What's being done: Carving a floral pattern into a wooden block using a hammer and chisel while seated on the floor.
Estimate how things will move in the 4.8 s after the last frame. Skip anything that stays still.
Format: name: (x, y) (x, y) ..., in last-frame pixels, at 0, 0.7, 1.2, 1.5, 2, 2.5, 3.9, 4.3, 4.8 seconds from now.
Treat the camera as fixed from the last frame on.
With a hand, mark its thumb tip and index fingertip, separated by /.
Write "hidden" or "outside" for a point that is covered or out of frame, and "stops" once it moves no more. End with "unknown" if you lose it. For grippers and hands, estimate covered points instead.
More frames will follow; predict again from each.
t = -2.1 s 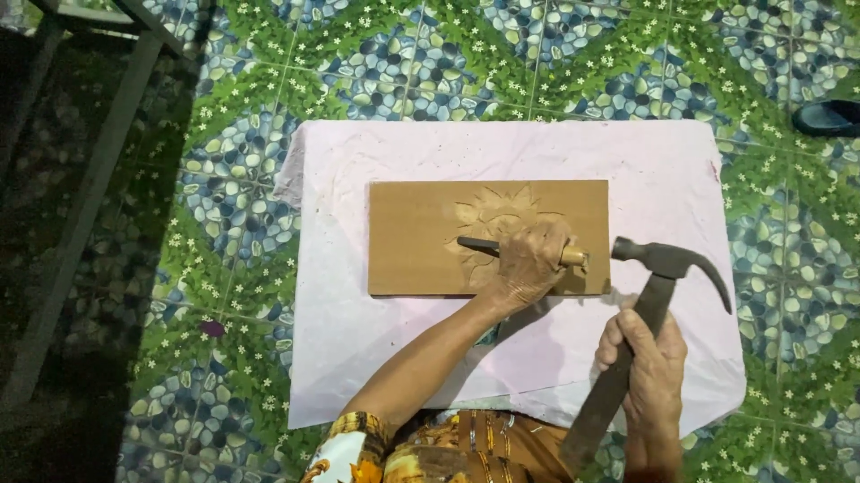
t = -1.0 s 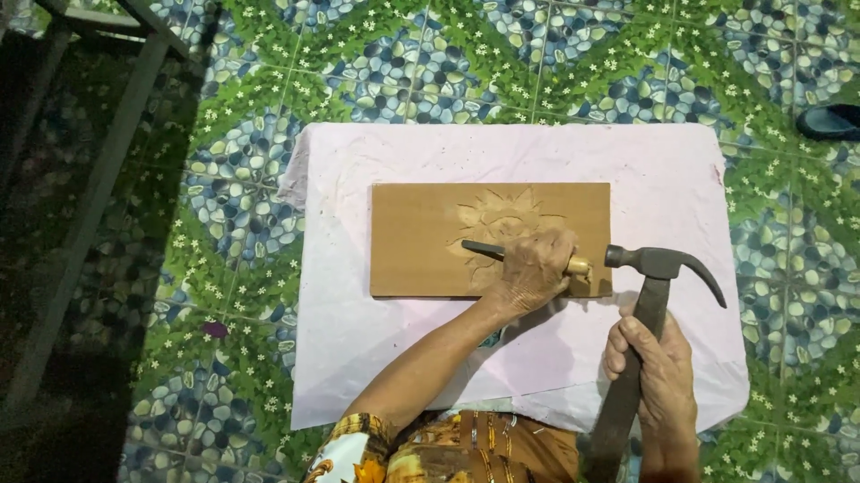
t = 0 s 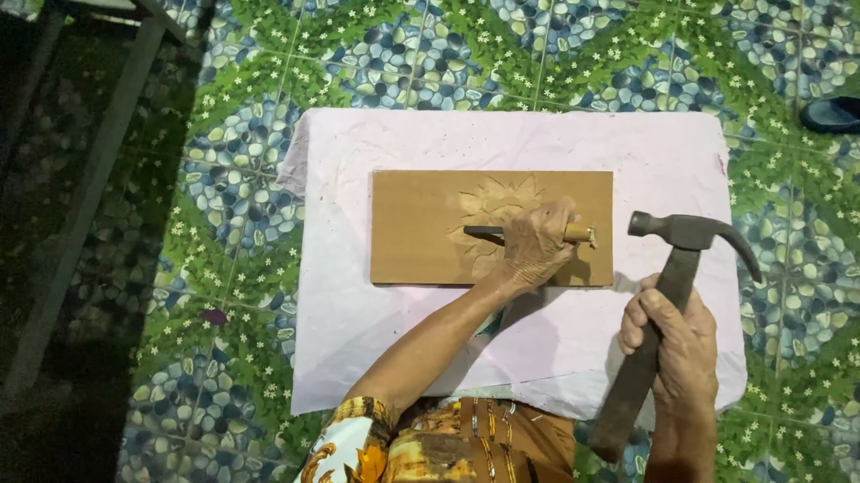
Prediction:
claw hammer: (673, 290) (644, 271) (657, 260) (655, 249) (658, 261) (668, 283) (677, 290) (664, 288) (670, 283)
left hand: (579, 217)/(564, 223) (560, 216)/(556, 208) (553, 214)/(553, 205) (553, 210)/(551, 198) (566, 212)/(558, 215) (577, 232)/(570, 227) (585, 224)/(558, 232) (582, 221)/(562, 231) (568, 218)/(556, 219)
right hand: (651, 293)/(649, 282) (626, 266)/(619, 260) (640, 254)/(633, 250) (636, 245)/(630, 242) (644, 259)/(632, 249) (655, 283)/(640, 273) (658, 295)/(647, 286) (645, 290)/(637, 285) (655, 283)/(645, 276)

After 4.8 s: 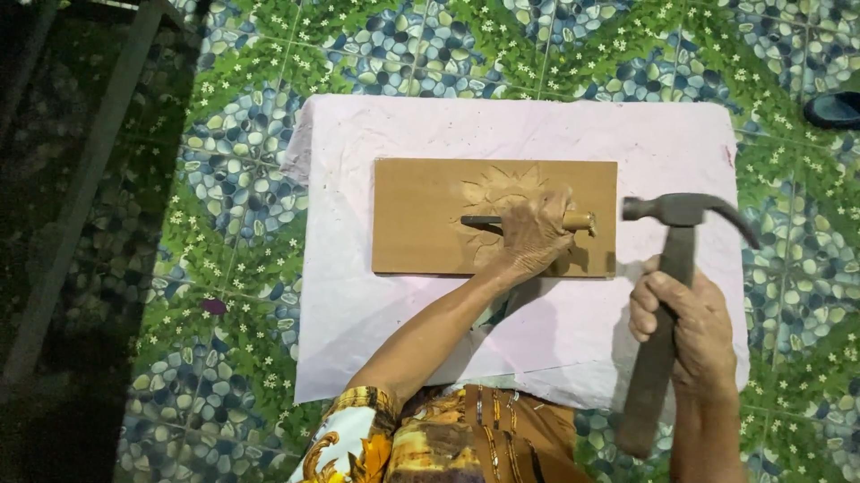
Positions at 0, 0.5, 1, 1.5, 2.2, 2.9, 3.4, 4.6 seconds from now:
claw hammer: (675, 274) (653, 278) (659, 272) (668, 256) (677, 275) (634, 306) (613, 314) (600, 318)
wooden-handled chisel: (528, 221) (526, 223) (524, 221) (523, 218) (525, 243) (547, 299) (548, 298) (526, 259)
left hand: (572, 209)/(561, 209) (569, 207)/(559, 214) (569, 206)/(559, 210) (558, 205)/(558, 204) (574, 231)/(562, 239) (600, 315)/(585, 311) (606, 316)/(589, 311) (559, 290)/(570, 255)
right hand: (659, 273)/(649, 266) (638, 280)/(630, 272) (641, 271)/(634, 262) (651, 251)/(645, 244) (662, 273)/(654, 262) (626, 305)/(614, 291) (607, 308)/(601, 307) (592, 315)/(580, 303)

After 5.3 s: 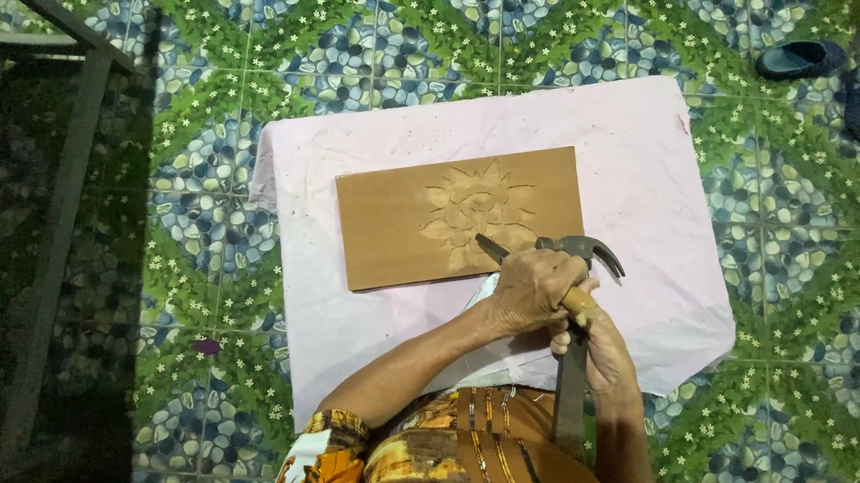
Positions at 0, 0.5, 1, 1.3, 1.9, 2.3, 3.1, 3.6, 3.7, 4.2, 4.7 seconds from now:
claw hammer: (575, 306) (579, 308) (580, 308) (584, 306) (618, 286) (640, 269) (626, 262) (632, 272) (618, 274) (602, 283) (605, 280)
wooden-handled chisel: (533, 275) (520, 249) (512, 240) (515, 238) (510, 217) (510, 216) (500, 215) (420, 208) (417, 213) (404, 227) (423, 212)
left hand: (599, 277)/(566, 285) (572, 247)/(550, 263) (561, 236)/(545, 247) (564, 234)/(541, 248) (566, 205)/(540, 217) (561, 208)/(529, 216) (549, 197)/(523, 211) (454, 198)/(442, 196) (448, 210)/(439, 210) (425, 231)/(415, 215) (446, 207)/(440, 208)
right hand: (577, 298)/(566, 303) (573, 308)/(568, 295) (572, 308)/(568, 295) (572, 307)/(572, 294) (587, 304)/(594, 280) (610, 280)/(617, 255) (600, 277)/(597, 259) (621, 274)/(608, 259) (609, 277)/(595, 265) (590, 281)/(580, 270) (590, 283)/(582, 269)

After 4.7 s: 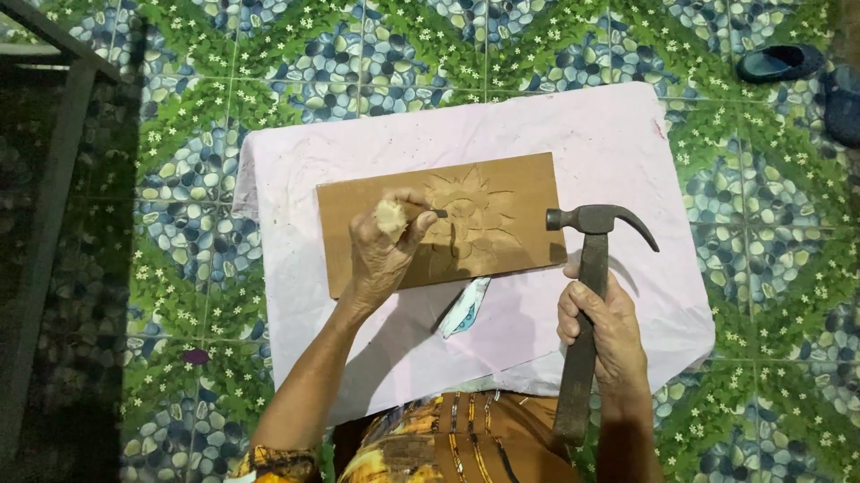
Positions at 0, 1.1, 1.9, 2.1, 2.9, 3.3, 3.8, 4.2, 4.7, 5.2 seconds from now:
claw hammer: (591, 280) (615, 287) (606, 294) (624, 292) (625, 296) (611, 299) (625, 289) (629, 210) (598, 117) (538, 37)
wooden-handled chisel: (408, 215) (501, 225) (500, 223) (501, 223) (501, 241) (504, 243) (510, 215) (431, 124) (441, 128) (455, 124)
left hand: (432, 210)/(426, 210) (534, 238)/(526, 232) (535, 237)/(527, 231) (530, 237)/(526, 229) (534, 274)/(530, 246) (531, 261)/(532, 254) (539, 229)/(557, 207) (434, 102)/(433, 88) (437, 101)/(445, 88) (460, 112)/(467, 80)
right hand: (577, 283)/(569, 270) (595, 296)/(594, 275) (584, 305)/(584, 285) (599, 303)/(600, 283) (599, 310)/(601, 290) (586, 308)/(589, 289) (599, 302)/(603, 281) (605, 217)/(605, 201) (572, 134)/(574, 120) (504, 47)/(514, 47)

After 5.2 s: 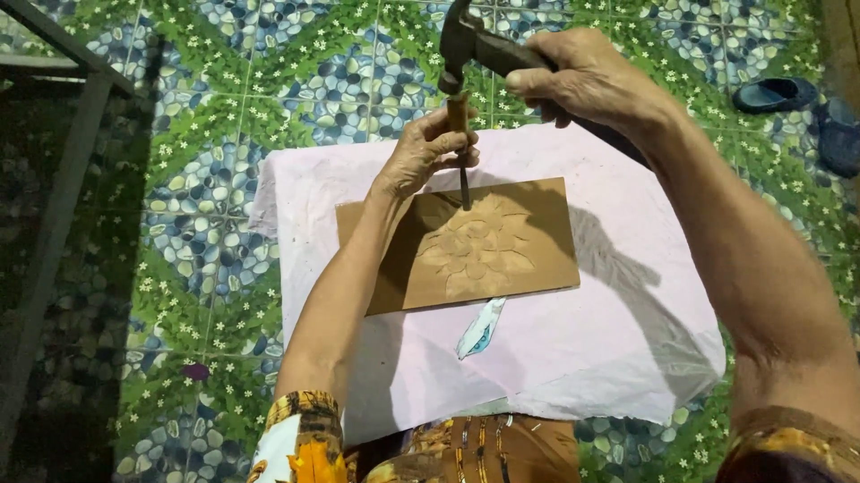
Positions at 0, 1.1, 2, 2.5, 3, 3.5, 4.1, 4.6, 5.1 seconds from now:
claw hammer: (537, 74) (537, 75) (540, 82) (603, 101) (581, 99) (575, 98) (578, 97) (578, 101) (600, 110)
wooden-handled chisel: (461, 150) (460, 157) (462, 158) (486, 152) (486, 164) (488, 165) (484, 165) (485, 167) (491, 166)
left hand: (466, 139)/(472, 112) (466, 142)/(470, 130) (466, 142)/(467, 128) (491, 136)/(501, 112) (495, 142)/(502, 126) (499, 148)/(504, 127) (495, 146)/(501, 129) (496, 147)/(500, 127) (503, 150)/(512, 130)
right hand: (508, 81)/(516, 82) (508, 76)/(511, 79) (513, 84)/(518, 91) (583, 100)/(582, 101) (568, 101)/(564, 97) (557, 105)/(556, 102) (561, 104)/(566, 101) (560, 108)/(565, 107) (574, 118)/(579, 112)

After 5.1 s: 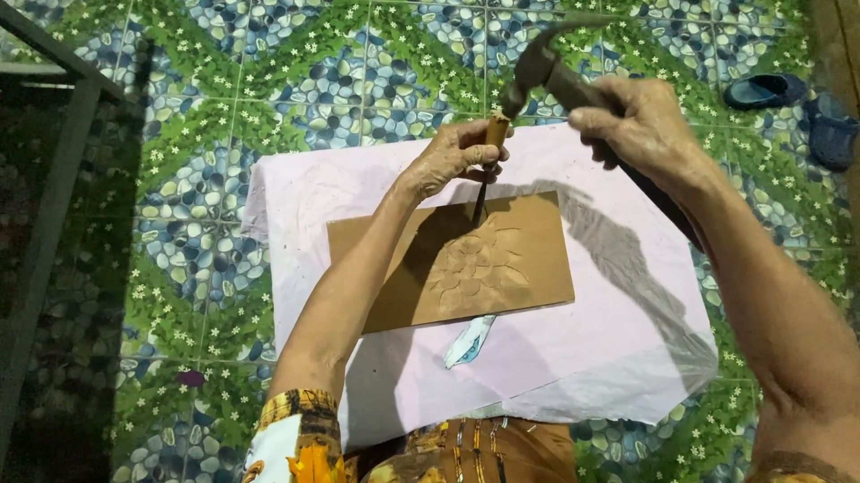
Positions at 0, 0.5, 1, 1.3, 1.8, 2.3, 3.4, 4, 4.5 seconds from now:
claw hammer: (595, 111) (647, 147) (659, 171) (668, 179) (663, 191) (656, 205) (664, 261) (660, 274) (645, 285)
wooden-handled chisel: (488, 168) (516, 175) (526, 185) (529, 187) (528, 190) (527, 195) (549, 253) (531, 240) (525, 237)
left hand: (500, 152)/(508, 131) (535, 171)/(546, 142) (547, 180)/(561, 160) (547, 187)/(562, 171) (546, 193)/(564, 176) (545, 195)/(567, 178) (580, 260)/(590, 260) (571, 242)/(570, 236) (562, 238)/(563, 233)
right hand: (570, 119)/(575, 113) (627, 152)/(627, 143) (645, 173)/(644, 165) (655, 182)/(653, 172) (651, 195)/(650, 183) (645, 214)/(645, 198) (658, 260)/(652, 247) (650, 275)/(648, 260) (629, 296)/(637, 275)

